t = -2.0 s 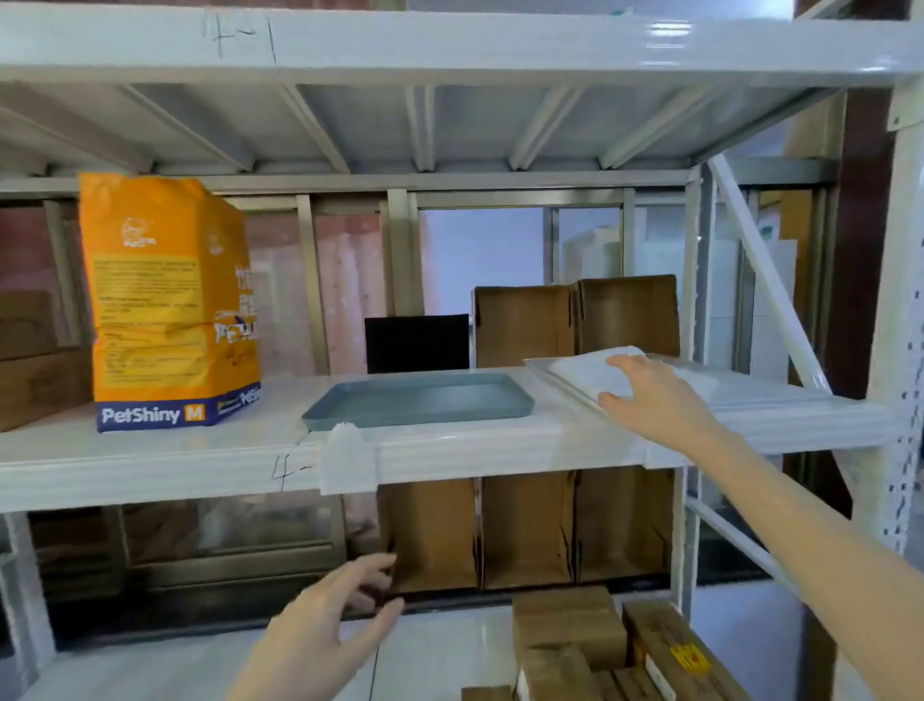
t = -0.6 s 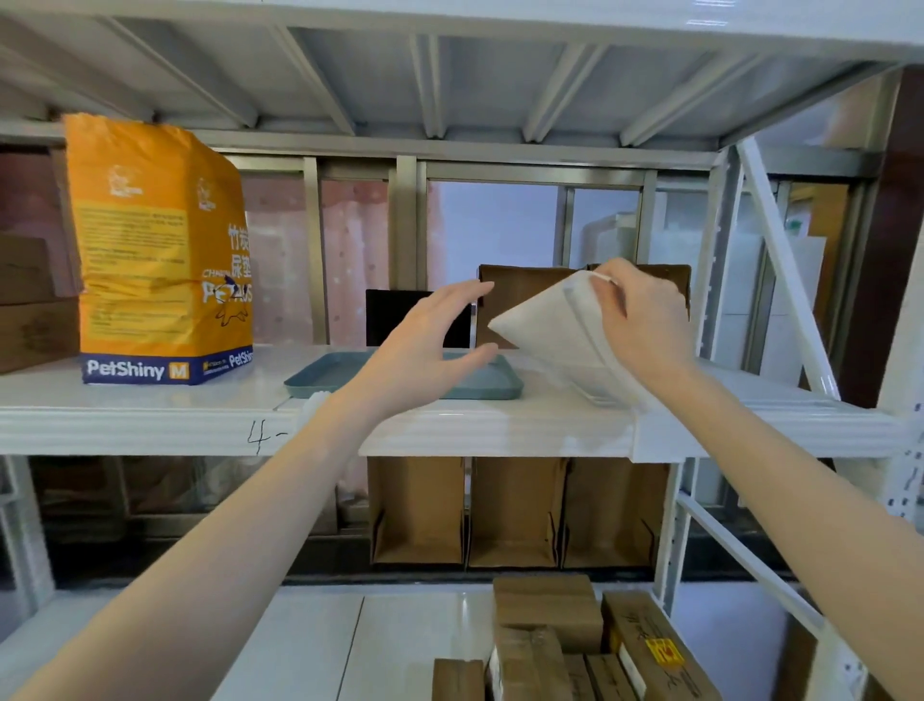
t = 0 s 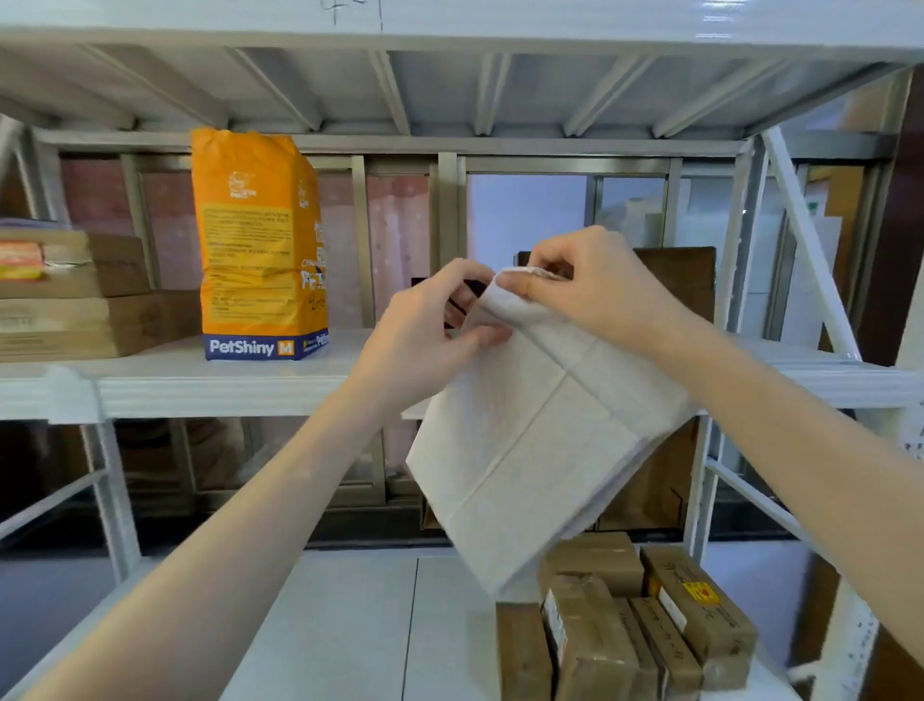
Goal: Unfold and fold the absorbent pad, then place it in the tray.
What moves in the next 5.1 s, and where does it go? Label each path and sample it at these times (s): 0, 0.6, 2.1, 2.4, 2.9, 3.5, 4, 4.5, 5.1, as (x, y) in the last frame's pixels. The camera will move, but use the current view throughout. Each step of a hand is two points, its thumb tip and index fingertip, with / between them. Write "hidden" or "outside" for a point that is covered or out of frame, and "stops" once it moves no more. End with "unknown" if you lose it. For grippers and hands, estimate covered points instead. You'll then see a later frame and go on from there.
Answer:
gray and white absorbent pad: (537, 429) (439, 603) (450, 697) (495, 700) outside outside outside outside outside
left hand: (505, 327)/(500, 285) (441, 491)/(434, 433) (361, 459)/(363, 459) (347, 520)/(347, 523) (439, 553)/(440, 558) (449, 562)/(426, 508) (403, 486)/(423, 508) (432, 538)/(431, 491) (373, 562)/(408, 530)
right hand: (495, 272)/(544, 298) (404, 422)/(471, 470) (485, 469)/(509, 480) (501, 476)/(507, 478) (479, 464)/(485, 472) (483, 445)/(485, 451) (488, 464)/(495, 441) (452, 558)/(428, 506) (512, 508)/(478, 528)

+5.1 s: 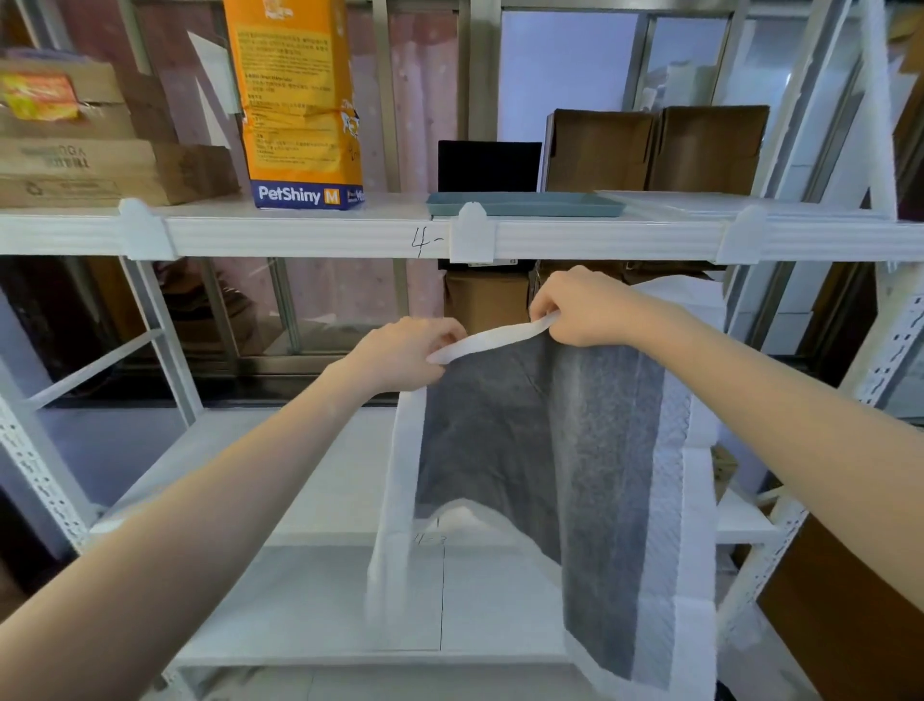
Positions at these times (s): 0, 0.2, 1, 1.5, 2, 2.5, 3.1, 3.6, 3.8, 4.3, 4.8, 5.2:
gray and white absorbent pad: (556, 463) (545, 454) (523, 475) (494, 467) (471, 403) (532, 425) (508, 444) (540, 448) (525, 439) (524, 401) (488, 392) (517, 269)
left hand: (438, 366)/(465, 346) (469, 360)/(468, 354) (526, 287)/(550, 294) (469, 228)/(465, 254) (438, 215)/(404, 216) (444, 257)/(437, 247) (457, 307)/(460, 300) (532, 329)/(501, 340) (527, 320)/(497, 330) (500, 342)/(484, 338) (517, 319)/(501, 312) (483, 201)/(484, 193)
right hand: (561, 319)/(530, 337) (566, 316)/(536, 338) (532, 272)/(525, 277) (471, 288)/(496, 257) (531, 325)/(517, 312) (545, 301)/(523, 306) (538, 353)/(538, 353) (513, 306)/(493, 294) (509, 302)/(516, 261) (557, 259)/(571, 254) (535, 290)/(540, 285) (572, 196)/(573, 203)

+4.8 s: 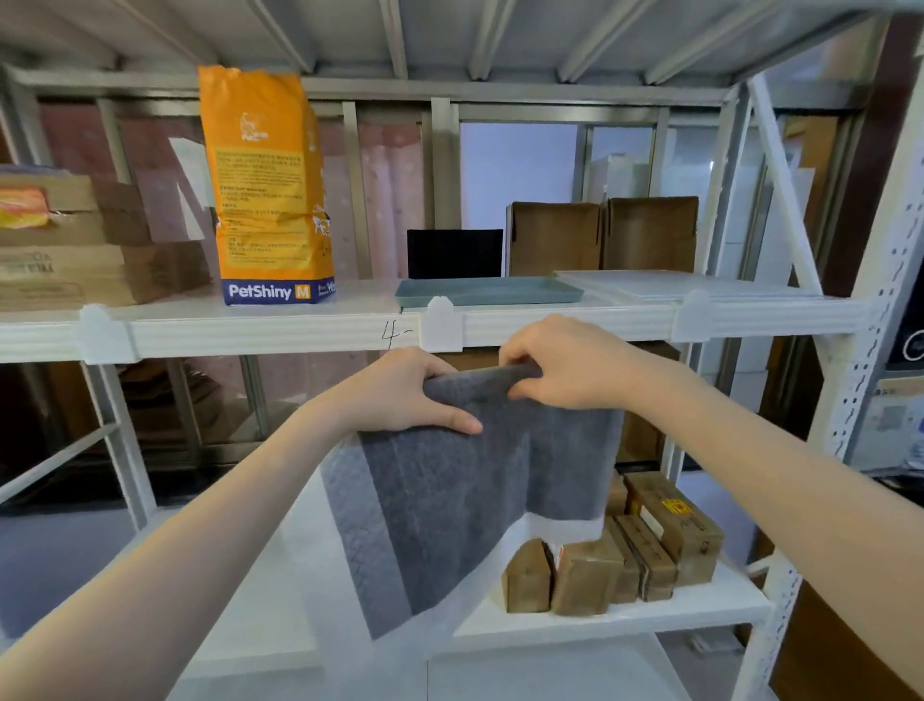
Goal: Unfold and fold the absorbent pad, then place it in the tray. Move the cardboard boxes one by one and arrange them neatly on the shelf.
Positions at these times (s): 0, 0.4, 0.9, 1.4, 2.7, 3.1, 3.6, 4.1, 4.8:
gray and white absorbent pad: (462, 499) (485, 366) (494, 275) (489, 154) (491, 287) (493, 288) (502, 286) stops
left hand: (487, 424)/(471, 415) (449, 306)/(449, 297) (463, 195)/(465, 196) (443, 148)/(455, 125) (479, 283)/(472, 281) (481, 284)/(474, 282) (519, 266)/(507, 232) (548, 347)/(534, 292) (530, 518)/(512, 469)
right hand: (503, 391)/(507, 386) (532, 297)/(533, 303) (540, 217)/(547, 217) (539, 139)/(520, 120) (510, 289)/(506, 283) (511, 288)/(506, 292) (532, 275)/(529, 248) (552, 338)/(552, 296) (554, 515)/(547, 474)

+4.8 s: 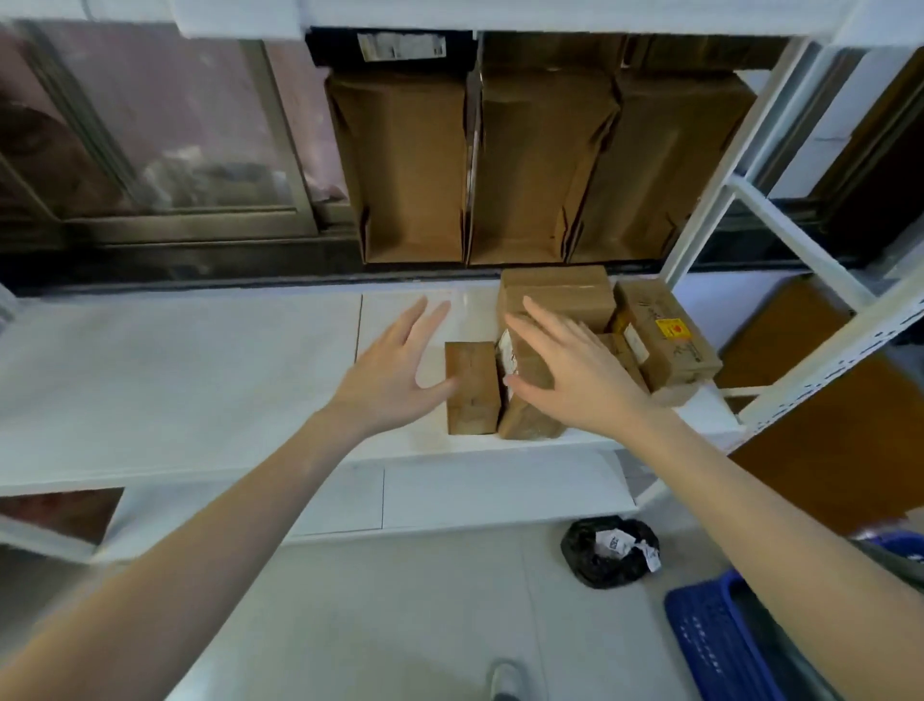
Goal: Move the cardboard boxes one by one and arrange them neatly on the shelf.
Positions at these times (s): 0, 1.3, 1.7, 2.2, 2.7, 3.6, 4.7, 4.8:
small plain cardboard box: (472, 387) (470, 276) (513, 264) (508, 241) (490, 251) (503, 46) outside outside
left hand: (468, 371)/(449, 294) (478, 312)/(421, 252) (520, 313)/(441, 209) (498, 315)/(450, 192) (423, 221)/(453, 256) outside/(452, 37) unknown
right hand: (504, 375)/(504, 306) (517, 320)/(527, 257) (536, 229)/(551, 153) (590, 236)/(561, 154) (606, 189)/(565, 158) outside outside outside

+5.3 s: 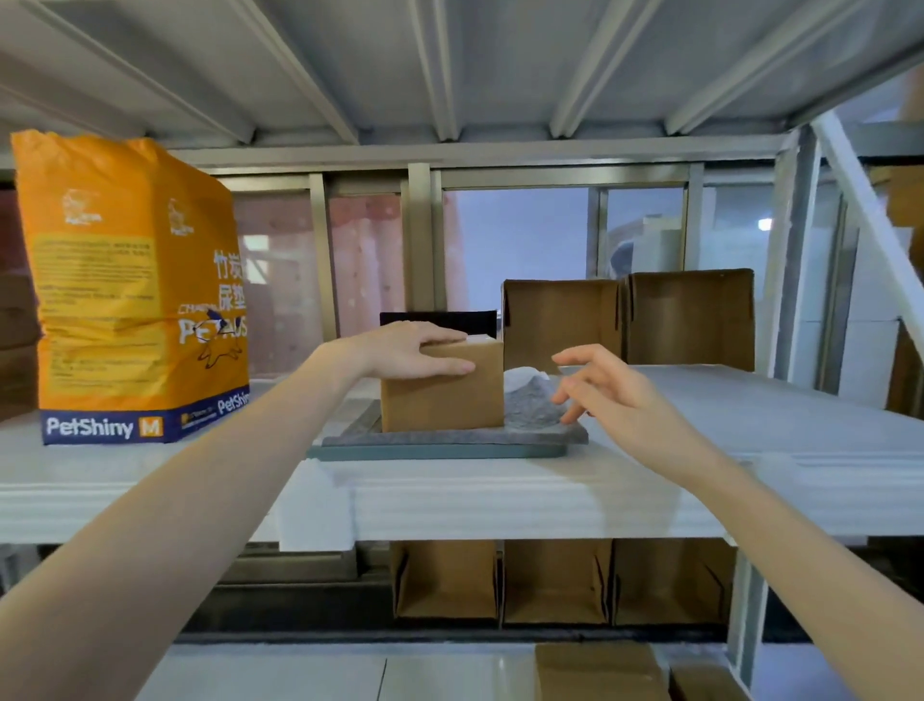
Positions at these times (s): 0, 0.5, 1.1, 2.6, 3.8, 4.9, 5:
left hand: (475, 364)/(469, 335) (481, 357)/(473, 290) (620, 662)/(610, 555) outside outside outside outside/(14, 663)
right hand: (560, 377)/(547, 361) (540, 395)/(530, 367) (578, 652)/(559, 638) outside outside outside/(9, 687) outside/(51, 665)

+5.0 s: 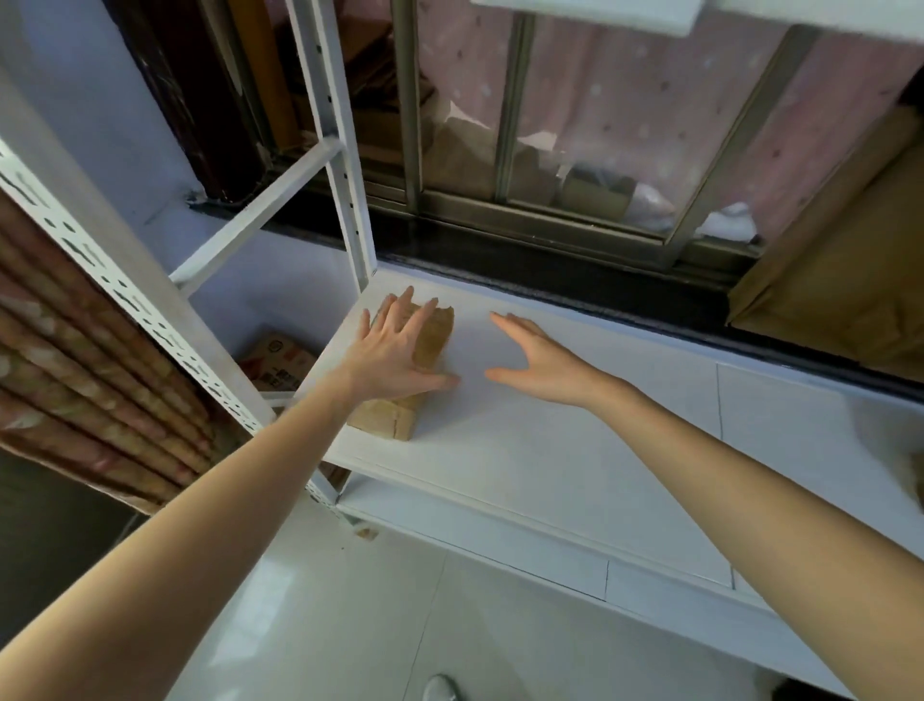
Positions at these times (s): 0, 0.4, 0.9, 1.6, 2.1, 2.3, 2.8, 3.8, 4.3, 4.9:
oblong plain cardboard box: outside outside outside outside outside outside (911, 391) (499, 376) (494, 388) (559, 416)
left hand: (460, 376)/(437, 292) (737, 398)/(726, 291) outside outside outside outside outside/(911, 340) (522, 408)/(457, 362) (513, 389)/(464, 351) (779, 403)/(737, 324)
right hand: (485, 369)/(490, 308) (795, 404)/(802, 336) outside outside outside outside outside (515, 426)/(499, 376) (533, 425)/(516, 375) (835, 437)/(823, 365)

